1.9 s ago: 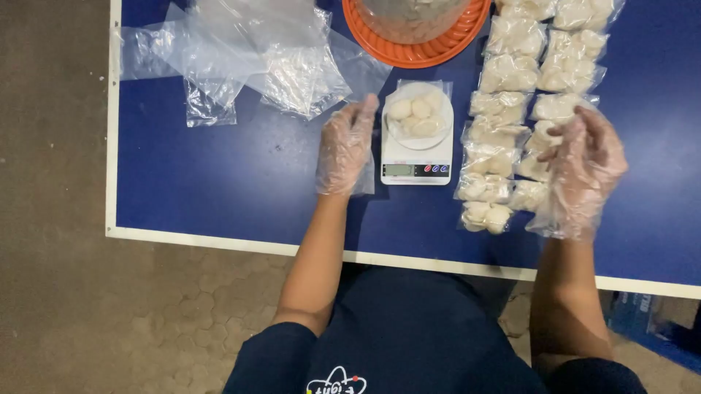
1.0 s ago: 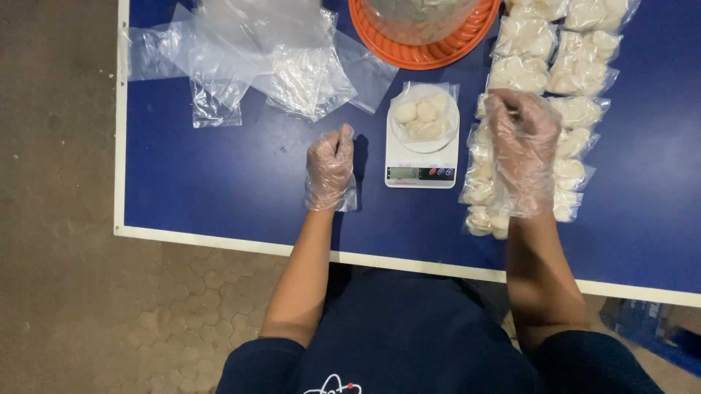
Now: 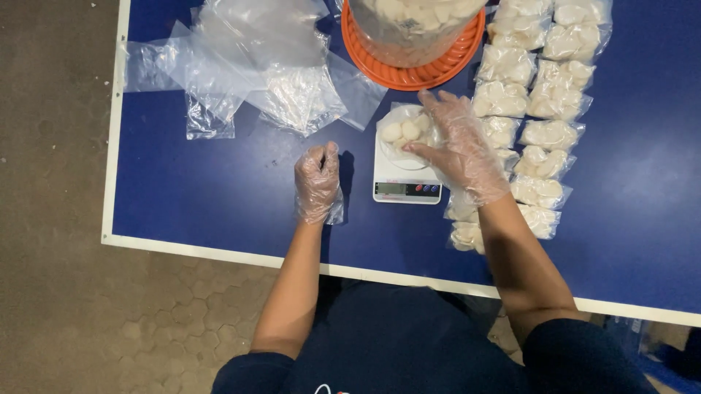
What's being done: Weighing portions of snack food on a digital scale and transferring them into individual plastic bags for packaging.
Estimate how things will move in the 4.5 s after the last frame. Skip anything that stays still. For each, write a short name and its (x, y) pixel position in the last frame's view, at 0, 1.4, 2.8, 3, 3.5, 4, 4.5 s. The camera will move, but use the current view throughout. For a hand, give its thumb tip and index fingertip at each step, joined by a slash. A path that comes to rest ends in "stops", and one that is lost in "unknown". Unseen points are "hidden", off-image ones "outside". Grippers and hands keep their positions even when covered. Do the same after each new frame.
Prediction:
clear plastic bag of white snack slices: (407, 131) (417, 199) (420, 199) (424, 188) (425, 179) (433, 179) (425, 186)
left hand: (330, 144)/(326, 171) (415, 182)/(413, 149) (428, 173)/(425, 155) (425, 165)/(409, 151) (436, 168)/(421, 154) (432, 168)/(422, 157) (431, 171)/(421, 162)
right hand: (410, 151)/(422, 95) (429, 190)/(430, 162) (428, 193)/(429, 178) (433, 183)/(447, 154) (435, 168)/(447, 133) (449, 177)/(441, 136) (432, 160)/(408, 153)

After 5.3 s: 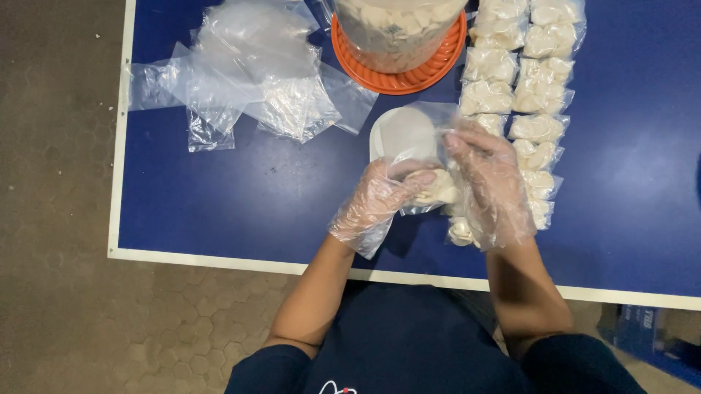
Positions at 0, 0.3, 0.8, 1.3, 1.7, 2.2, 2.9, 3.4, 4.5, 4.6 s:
clear plastic bag of white snack slices: (429, 181) (432, 187) (415, 182) (422, 182) (421, 180) (422, 174) (410, 165) (427, 173) (411, 189) (417, 195)
left hand: (451, 183)/(447, 169) (447, 184)/(440, 172) (426, 163)/(415, 144) (421, 191)/(418, 166) (429, 196)/(425, 159) (421, 193)/(411, 176) (411, 181)/(405, 164) (423, 192)/(419, 169) (413, 177)/(414, 169) (418, 183)/(422, 176)
right hand: (433, 137)/(440, 131) (483, 117)/(473, 98) (408, 170)/(410, 154) (424, 169)/(420, 154) (434, 173)/(427, 156) (457, 177)/(440, 175) (446, 198)/(424, 180) (424, 205)/(418, 144) (398, 198)/(408, 166) (401, 208)/(413, 177)

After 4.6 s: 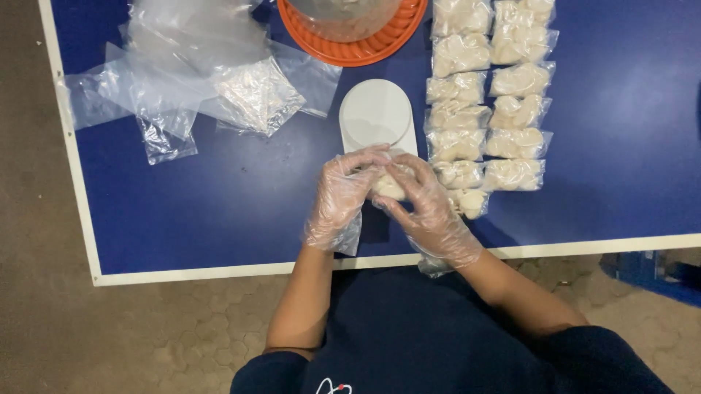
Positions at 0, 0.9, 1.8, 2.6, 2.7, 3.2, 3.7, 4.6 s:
clear plastic bag of white snack slices: (392, 183) (520, 219) (525, 216) (529, 212) (501, 213) (446, 194) (434, 187) (429, 195)
left hand: (393, 168)/(395, 160) (445, 178)/(447, 163) (322, 163)/(337, 165) (492, 254)/(476, 192) (498, 230)/(482, 196) (451, 217)/(429, 154) (443, 197)/(434, 177) (440, 202)/(412, 216)
right hand: (377, 199)/(385, 164) (520, 235)/(529, 218) (513, 244)/(545, 217) (504, 236)/(540, 212) (468, 228)/(484, 204) (441, 217)/(467, 160) (442, 190)/(451, 176) (433, 205)/(440, 207)

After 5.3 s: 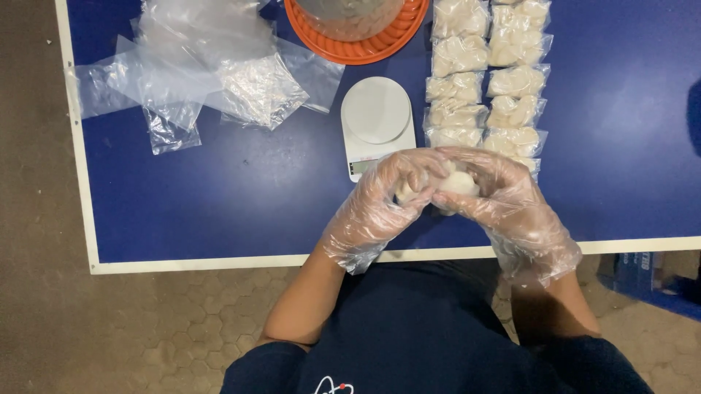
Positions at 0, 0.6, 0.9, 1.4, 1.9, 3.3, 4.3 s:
clear plastic bag of white snack slices: (438, 184) (435, 155) (463, 154) (520, 184) (511, 195) (519, 197) (519, 197)
left hand: (448, 184)/(428, 184) (446, 174)/(430, 139) (450, 174)/(460, 145) (446, 184)/(450, 158) (376, 152)/(377, 131) (275, 132)/(270, 122) (172, 101)/(173, 106)
right hand: (422, 209)/(429, 158) (447, 170)/(487, 117) (469, 170)/(453, 143) (524, 204)/(524, 168) (516, 197)/(516, 188) (610, 143)/(602, 172) (621, 112)/(620, 115)

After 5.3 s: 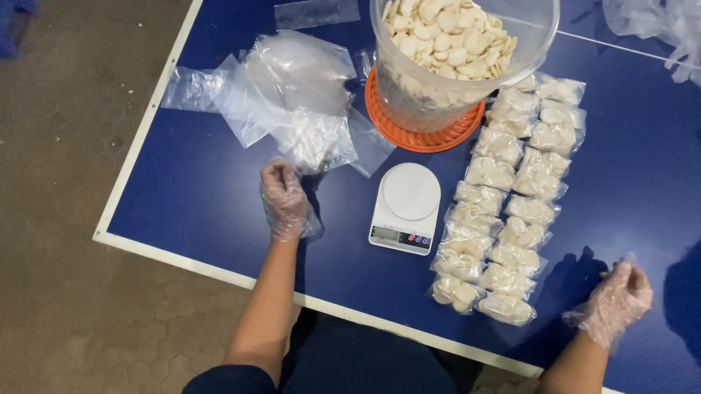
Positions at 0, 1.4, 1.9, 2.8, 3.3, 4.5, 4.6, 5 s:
empty clear plastic bag: (300, 153) (466, 223) (456, 245) (443, 289) (437, 304) (469, 246) (466, 245) (462, 240)
left hand: (285, 171)/(286, 165) (478, 244)/(467, 226) (470, 231)/(457, 225) (471, 251)/(488, 231) (453, 216)/(444, 229) (461, 259)/(467, 203) (465, 261)/(472, 205) (452, 251)/(464, 209)
right hand: (632, 259)/(621, 263) (474, 223)/(510, 187) (463, 249)/(491, 212) (468, 247)/(463, 252) (486, 251)/(472, 249) (513, 260)/(499, 242) (491, 259)/(477, 241) (494, 268)/(480, 232)

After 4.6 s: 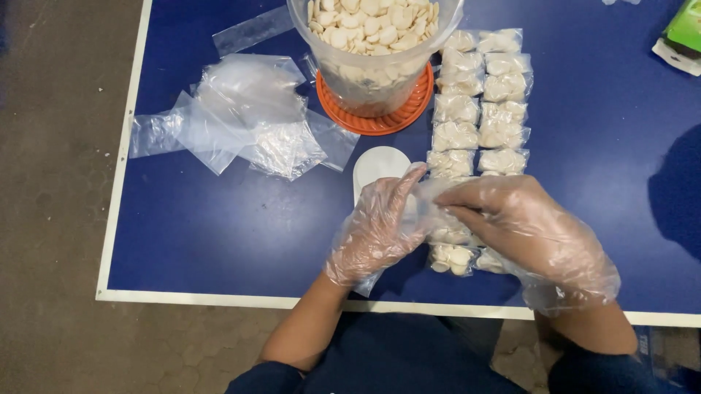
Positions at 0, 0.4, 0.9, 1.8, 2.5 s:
empty clear plastic bag: (427, 208) (421, 203) (412, 206) (320, 158) (327, 137)
left hand: (434, 224)/(423, 168) (420, 218)/(419, 175) (429, 221)/(420, 174) (328, 167)/(305, 159) (341, 138)/(310, 127)
right hand: (450, 214)/(434, 201) (446, 219)/(429, 191) (436, 224)/(413, 209) (410, 50)/(405, 51) (387, 51)/(384, 46)

